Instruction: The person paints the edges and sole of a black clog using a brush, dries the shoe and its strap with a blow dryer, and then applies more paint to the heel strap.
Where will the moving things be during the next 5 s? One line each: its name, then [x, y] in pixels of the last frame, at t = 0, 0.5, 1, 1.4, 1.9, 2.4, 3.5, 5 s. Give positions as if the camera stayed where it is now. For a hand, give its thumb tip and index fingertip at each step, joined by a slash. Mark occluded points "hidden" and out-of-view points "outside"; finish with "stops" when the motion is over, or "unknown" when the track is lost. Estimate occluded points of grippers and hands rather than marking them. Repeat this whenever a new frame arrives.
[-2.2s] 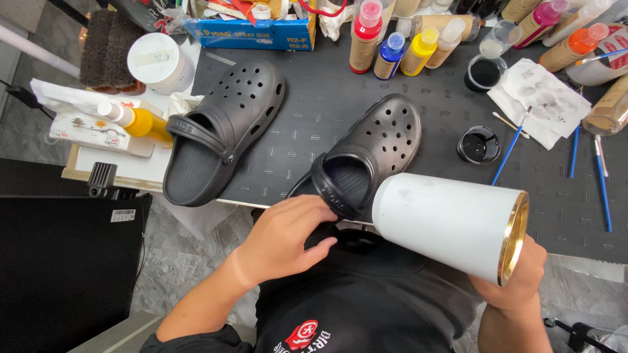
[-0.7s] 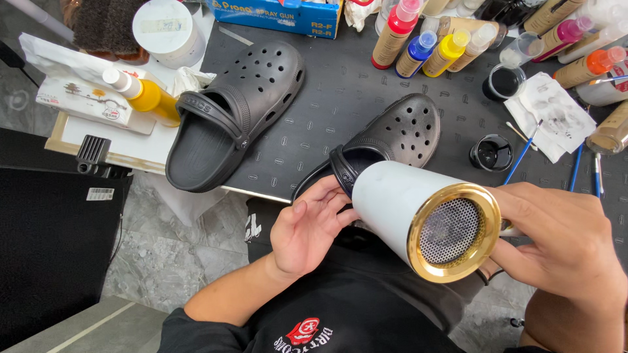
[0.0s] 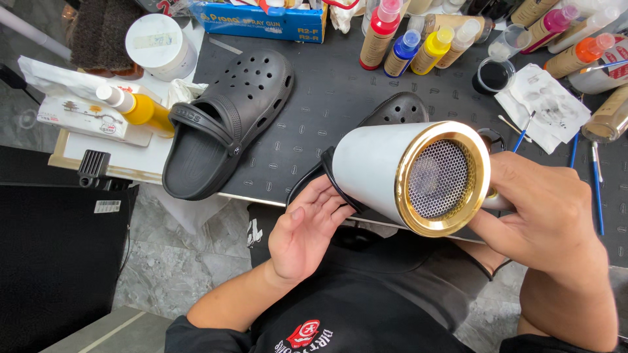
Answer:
black clog: [378, 123] [386, 130] [397, 136] [394, 140] [352, 211] [423, 106] [375, 179] [400, 160]
white and gold blow dryer: [412, 176] [418, 187] [412, 203] [394, 205] [409, 166] [390, 166] [389, 103] [533, 246]
left hand: [298, 209]/[341, 173] [311, 205]/[333, 187] [301, 196]/[330, 178] [305, 197]/[330, 171] [307, 198]/[321, 205] [308, 200]/[329, 192] [317, 205]/[329, 205] [360, 217]/[342, 185]
right hand: [470, 203]/[470, 170] [465, 209]/[472, 174] [453, 214]/[465, 185] [443, 217]/[446, 176] [446, 196]/[461, 164] [439, 200]/[445, 166] [423, 169]/[433, 127] [498, 245]/[517, 238]

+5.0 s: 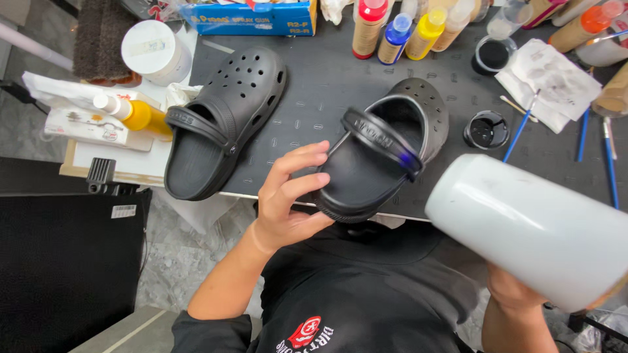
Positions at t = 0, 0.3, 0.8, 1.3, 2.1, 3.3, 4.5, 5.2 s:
black clog: [385, 147] [416, 136] [426, 182] [413, 195] [363, 186] [359, 196] [333, 198] [338, 221]
white and gold blow dryer: [530, 230] [595, 218] [608, 195] [576, 130] [490, 179] [468, 143] [465, 147] [460, 179]
left hand: [348, 207]/[325, 176] [393, 203]/[381, 143] [399, 248]/[414, 198] [385, 255]/[375, 213] [331, 251]/[307, 223] [330, 259]/[312, 235] [275, 203]/[278, 184] [292, 250]/[290, 230]
right hand: [493, 230]/[513, 222] [537, 224]/[562, 221] [560, 217]/[618, 195] [558, 188]/[592, 156] [493, 208]/[500, 190] [486, 204]/[483, 195] [478, 214]/[479, 184] [486, 239]/[474, 225]

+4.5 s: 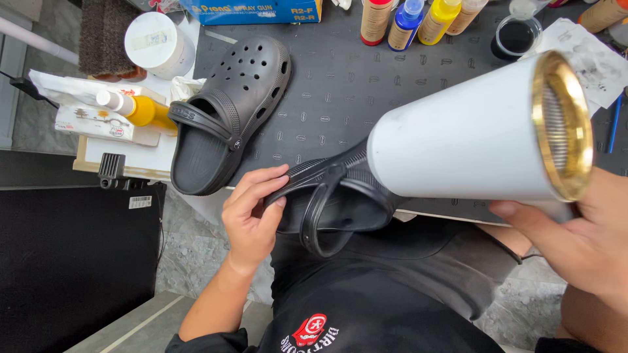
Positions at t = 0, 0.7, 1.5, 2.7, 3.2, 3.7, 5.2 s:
black clog: [341, 191] [346, 215] [370, 189] [399, 192] [397, 181] [396, 180] [387, 164]
white and gold blow dryer: [481, 135] [475, 169] [516, 220] [532, 304] [524, 307] [530, 297] [533, 213]
left hand: [283, 198]/[285, 178] [299, 245]/[297, 225] [316, 252]/[318, 259] [281, 310]/[305, 297] [297, 309]/[322, 316] [287, 268]/[302, 278] [319, 197]/[301, 186]
right hand: [496, 206]/[497, 173] [504, 232]/[492, 217] [546, 254]/[544, 220] [524, 300]/[533, 251] [528, 309]/[543, 261] [520, 298]/[538, 259] [532, 232]/[558, 214]

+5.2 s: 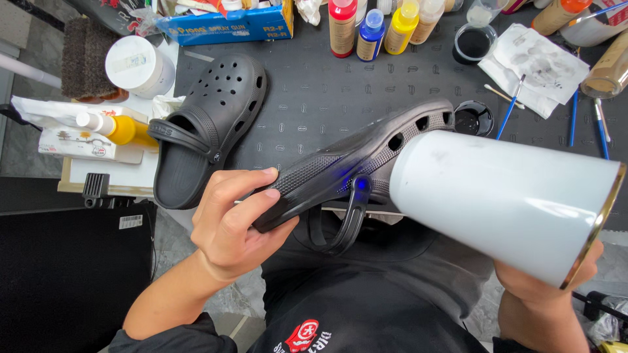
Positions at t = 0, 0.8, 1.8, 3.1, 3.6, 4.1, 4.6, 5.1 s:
black clog: [353, 165] [351, 170] [368, 144] [364, 134] [364, 125] [366, 126] [366, 130] [361, 134]
white and gold blow dryer: [505, 204] [466, 225] [468, 253] [478, 215] [457, 220] [440, 231] [428, 241] [465, 279]
left hand: [295, 200]/[270, 190] [285, 201]/[266, 180] [285, 187]/[302, 158] [292, 192]/[299, 164] [301, 190]/[303, 159] [304, 192]/[305, 162] [309, 184]/[299, 158] [323, 193]/[307, 170]
right hand: [506, 222]/[528, 203] [497, 227]/[515, 202] [438, 226]/[452, 204] [443, 224]/[457, 202] [427, 214]/[440, 192] [435, 218]/[447, 196] [450, 227]/[463, 208] [491, 259]/[504, 227]

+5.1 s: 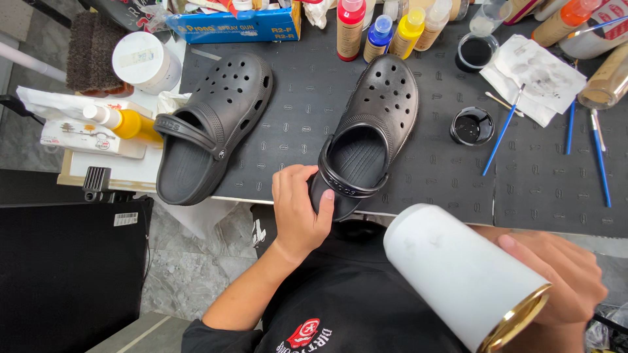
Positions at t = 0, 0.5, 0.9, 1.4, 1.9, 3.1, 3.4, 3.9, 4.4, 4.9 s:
black clog: [369, 135] [371, 131] [378, 128] [384, 123] [394, 116] [377, 137] [378, 132] [391, 111] [388, 122] [386, 127]
white and gold blow dryer: [466, 279] [371, 256] [346, 232] [358, 215] [362, 215] [451, 231] [449, 210] [363, 183] [429, 213] [465, 232]
left hand: [329, 191]/[315, 169] [294, 201]/[309, 165] [288, 191]/[322, 165] [285, 205]/[323, 167] [299, 211]/[327, 174] [291, 219]/[318, 160] [296, 220]/[323, 159] [295, 215]/[326, 168] [300, 218]/[325, 169] [351, 202]/[363, 167]
right hand: [492, 261]/[506, 230] [453, 260]/[447, 215] [450, 249]/[434, 191] [456, 234]/[450, 173] [465, 228]/[458, 165] [509, 234]/[511, 188] [504, 220]/[508, 172] [451, 176]/[449, 134] [488, 205]/[492, 167] [496, 218]/[515, 198]

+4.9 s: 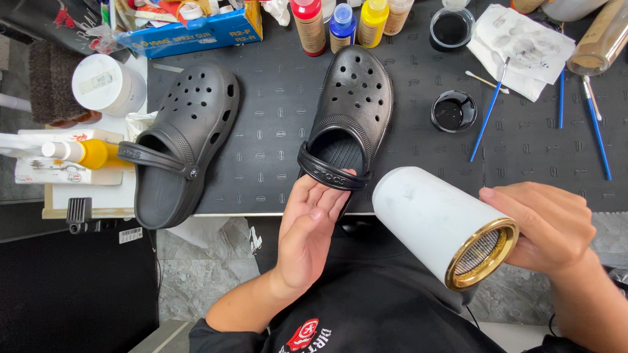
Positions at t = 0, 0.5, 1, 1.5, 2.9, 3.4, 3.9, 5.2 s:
black clog: [345, 127] [347, 127] [351, 127] [354, 129] [350, 134] [347, 133] [351, 136] [354, 143]
white and gold blow dryer: [444, 226] [451, 228] [431, 219] [447, 193] hidden hidden hidden hidden
left hand: [318, 210]/[330, 171] [337, 218]/[345, 168] [291, 211]/[316, 159] [293, 216]/[319, 161] [260, 178]/[297, 147] [255, 180]/[294, 145] [306, 200]/[287, 140] [318, 202]/[325, 164]
right hand: [475, 207]/[490, 185] [469, 220]/[489, 198] [457, 231]/[473, 222] [446, 220]/[477, 201] [505, 184]/[519, 173] [359, 219]/[366, 194] [344, 225]/[354, 200] [349, 225]/[369, 191]

